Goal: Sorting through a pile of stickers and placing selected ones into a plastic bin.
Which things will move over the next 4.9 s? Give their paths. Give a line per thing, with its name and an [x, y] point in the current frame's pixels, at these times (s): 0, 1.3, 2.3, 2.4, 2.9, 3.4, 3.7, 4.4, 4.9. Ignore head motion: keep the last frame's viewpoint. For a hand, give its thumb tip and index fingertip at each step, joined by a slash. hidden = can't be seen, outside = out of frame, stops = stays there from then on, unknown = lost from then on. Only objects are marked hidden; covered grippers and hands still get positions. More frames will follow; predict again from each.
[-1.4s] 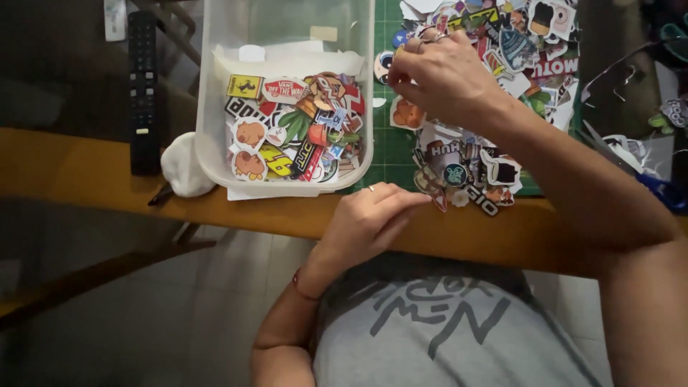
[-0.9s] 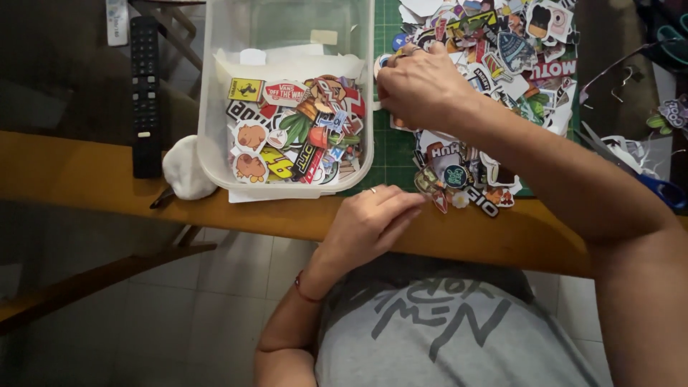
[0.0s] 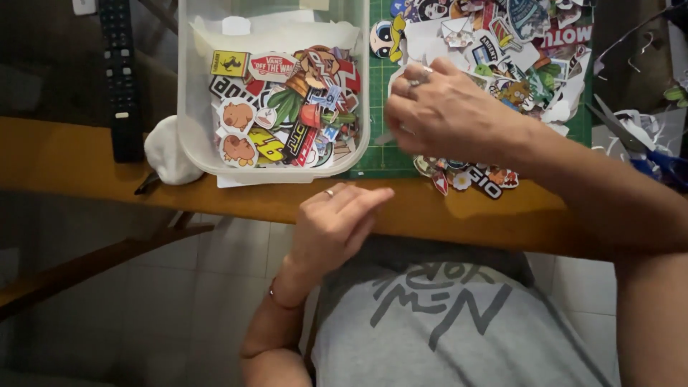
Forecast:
white paper scrap: [382, 140] [508, 120] hidden hidden hidden hidden hidden hidden hidden
small brown cartoon sticker: [516, 92] [516, 92] [516, 92] [516, 92] [516, 92] [516, 92] [516, 92] [555, 40] [456, 44]
square gray-blue picture sticker: hidden [468, 90] [468, 90] [468, 90] [468, 90] [468, 90] [468, 90] [468, 90] [446, 97]
left hand: [376, 204]/[389, 190] [470, 172]/[478, 157] [506, 126]/[527, 115] [506, 119]/[527, 108] [462, 117]/[486, 98] [449, 128]/[479, 85] [463, 115]/[477, 71] [477, 87]/[487, 38] [456, 64]/[476, 20]
right hand: [392, 128]/[400, 114] [521, 124]/[528, 119] outside outside outside [661, 54]/outside [521, 94]/[529, 85] [539, 39]/[569, 48] [449, 98]/[475, 61]

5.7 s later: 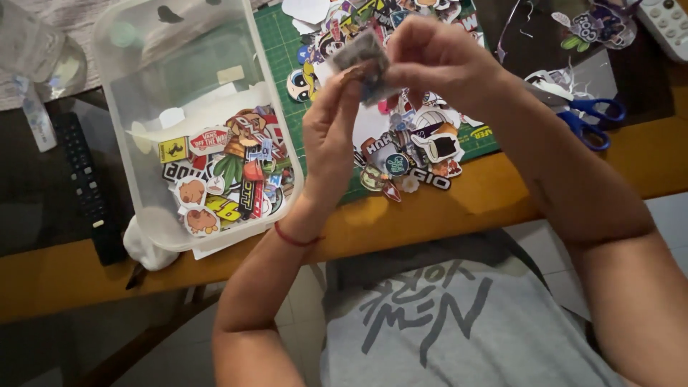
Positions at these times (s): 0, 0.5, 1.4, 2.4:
square gray-blue picture sticker: [363, 67] [360, 77] [364, 89] [372, 89]
left hand: [355, 91]/[367, 68] [355, 88]/[326, 42] [353, 91]/[363, 78] [360, 90]/[362, 80]
right hand: [389, 79]/[391, 67] [368, 119]/[376, 108] [419, 36]/[419, 21] [414, 19]/[413, 25]

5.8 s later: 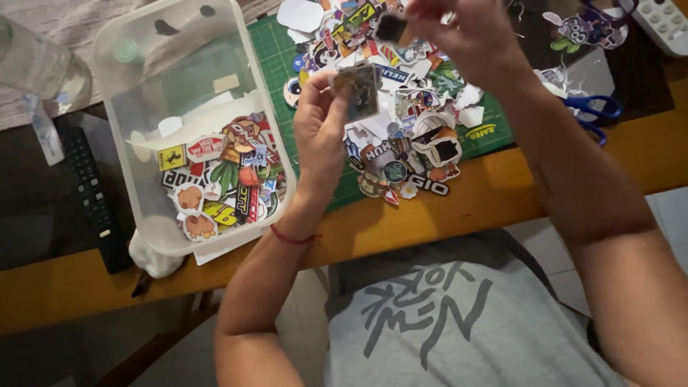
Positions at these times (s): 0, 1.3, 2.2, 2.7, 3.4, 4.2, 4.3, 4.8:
small brown cartoon sticker: [343, 84] [339, 76] [322, 73] [326, 73] [325, 73] [325, 72] [324, 73] hidden
square gray-blue picture sticker: [358, 91] [352, 87] [336, 82] [340, 82] [339, 82] [341, 83] [340, 85] [350, 98]
blue Michelin sticker: [392, 74] [392, 74] [388, 68] [395, 60] [401, 63] [415, 70] stops
capybara sticker: hidden hidden hidden hidden [389, 63] [372, 32] [371, 35] [354, 71]
left hand: [346, 92]/[346, 84] [342, 86]/[344, 70] [325, 81]/[322, 64] [328, 80]/[324, 63] [328, 79]/[323, 62] [329, 81]/[324, 63] [327, 81]/[323, 62] [332, 81]/[336, 62]
right hand: [408, 30]/[405, 23] [417, 17]/[412, 8] [379, 82]/[385, 52] [384, 74]/[391, 47] [380, 77]/[382, 44] [393, 28]/[391, 22] [393, 30]/[389, 26] [370, 67]/[372, 58]

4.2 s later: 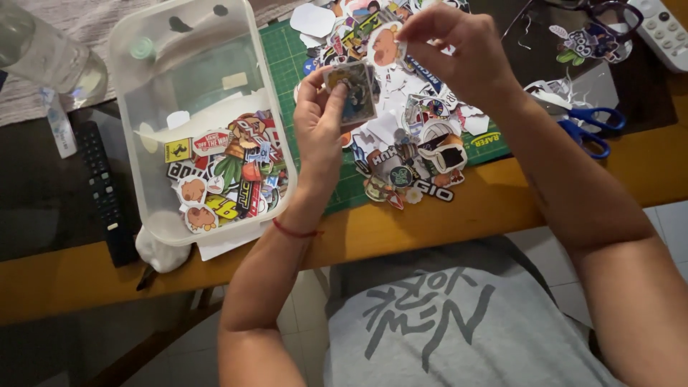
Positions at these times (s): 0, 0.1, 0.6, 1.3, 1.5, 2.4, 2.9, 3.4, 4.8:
square gray-blue picture sticker: [351, 92] [350, 94] [359, 106] [369, 116] [359, 109] [351, 95] [352, 98] [353, 99] [356, 104]
capybara sticker: [384, 45] [382, 47] [365, 81] [372, 90] [353, 81] [341, 67] [342, 68] [343, 69] hidden
round striped cartoon sticker: hidden hidden hidden [396, 67] [404, 55] [335, 75] stops
left hand: [339, 90]/[336, 73] [338, 89]/[335, 72] [343, 90]/[348, 72] [362, 101]/[367, 82] [345, 93]/[346, 68] [333, 90]/[325, 61] [335, 90]/[327, 62] stops
right hand: [403, 42]/[402, 36] [403, 43]/[400, 39] [380, 78]/[382, 69] [393, 56]/[396, 57] [410, 44]/[409, 49] [384, 132]/[388, 109] [381, 131]/[390, 112] [386, 146]/[377, 121] [391, 74]/[386, 58]

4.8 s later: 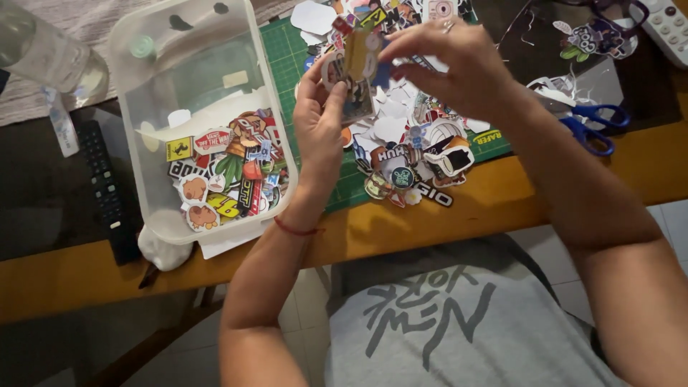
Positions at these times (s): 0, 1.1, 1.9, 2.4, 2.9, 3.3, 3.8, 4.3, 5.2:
square gray-blue picture sticker: [357, 102] [360, 110] [370, 120] [380, 130] [381, 131] hidden hidden hidden hidden
yellow, blue and red sticker: [362, 52] [354, 83] [367, 95] hidden hidden hidden hidden [245, 180] [245, 180]
black and blue Boss sticker: hidden hidden [405, 107] [389, 100] [378, 105] [381, 105] [276, 81] [226, 192] [226, 192]
left hand: [340, 87]/[331, 58] [349, 89]/[342, 62] [359, 99]/[360, 70] [383, 104]/[383, 76] [369, 103]/[370, 70] [375, 104]/[360, 64] [374, 99]/[383, 86] [350, 91]/[350, 59] [342, 88]/[342, 57]
right hand: [392, 71]/[387, 55] [408, 121]/[417, 105] [422, 91]/[425, 85] [399, 76]/[407, 70] [385, 91]/[396, 65] [388, 88]/[387, 77] [291, 71]/[289, 63] [385, 70]/[383, 61] [378, 111]/[386, 70]

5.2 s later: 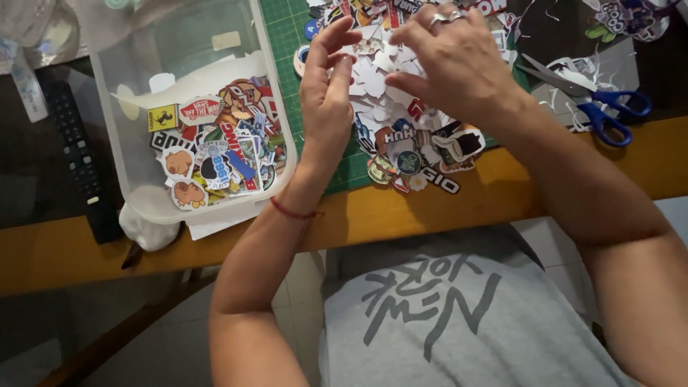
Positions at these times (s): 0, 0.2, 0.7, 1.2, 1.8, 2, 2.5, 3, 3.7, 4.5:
small gray patterned sticker: hidden hidden [367, 41] [383, 29] [377, 54] [352, 40] [339, 35] hidden hidden hidden
dark green sticker: hidden hidden hidden hidden hidden hidden [376, 52] [383, 56] [350, 33] [377, 33]
capybara sticker: hidden hidden hidden hidden hidden hidden hidden hidden [359, 77] [380, 54]
left hand: [348, 57]/[350, 19] [349, 56]/[351, 20] [358, 80]/[340, 14] [350, 66]/[341, 8] [379, 61]/[379, 39] [350, 48]/[347, 30] [330, 45]/[331, 31] [363, 57]/[373, 38] [344, 51]/[337, 18] [370, 61]/[371, 31]
right hand: [385, 85]/[396, 39] [386, 64]/[398, 43] [372, 56]/[366, 22] [392, 28]/[387, 21] [389, 45]/[374, 29] [379, 86]/[372, 39] [390, 45]/[404, 44] [402, 34]/[415, 36] [377, 72]/[379, 68] [402, 41]/[410, 43]

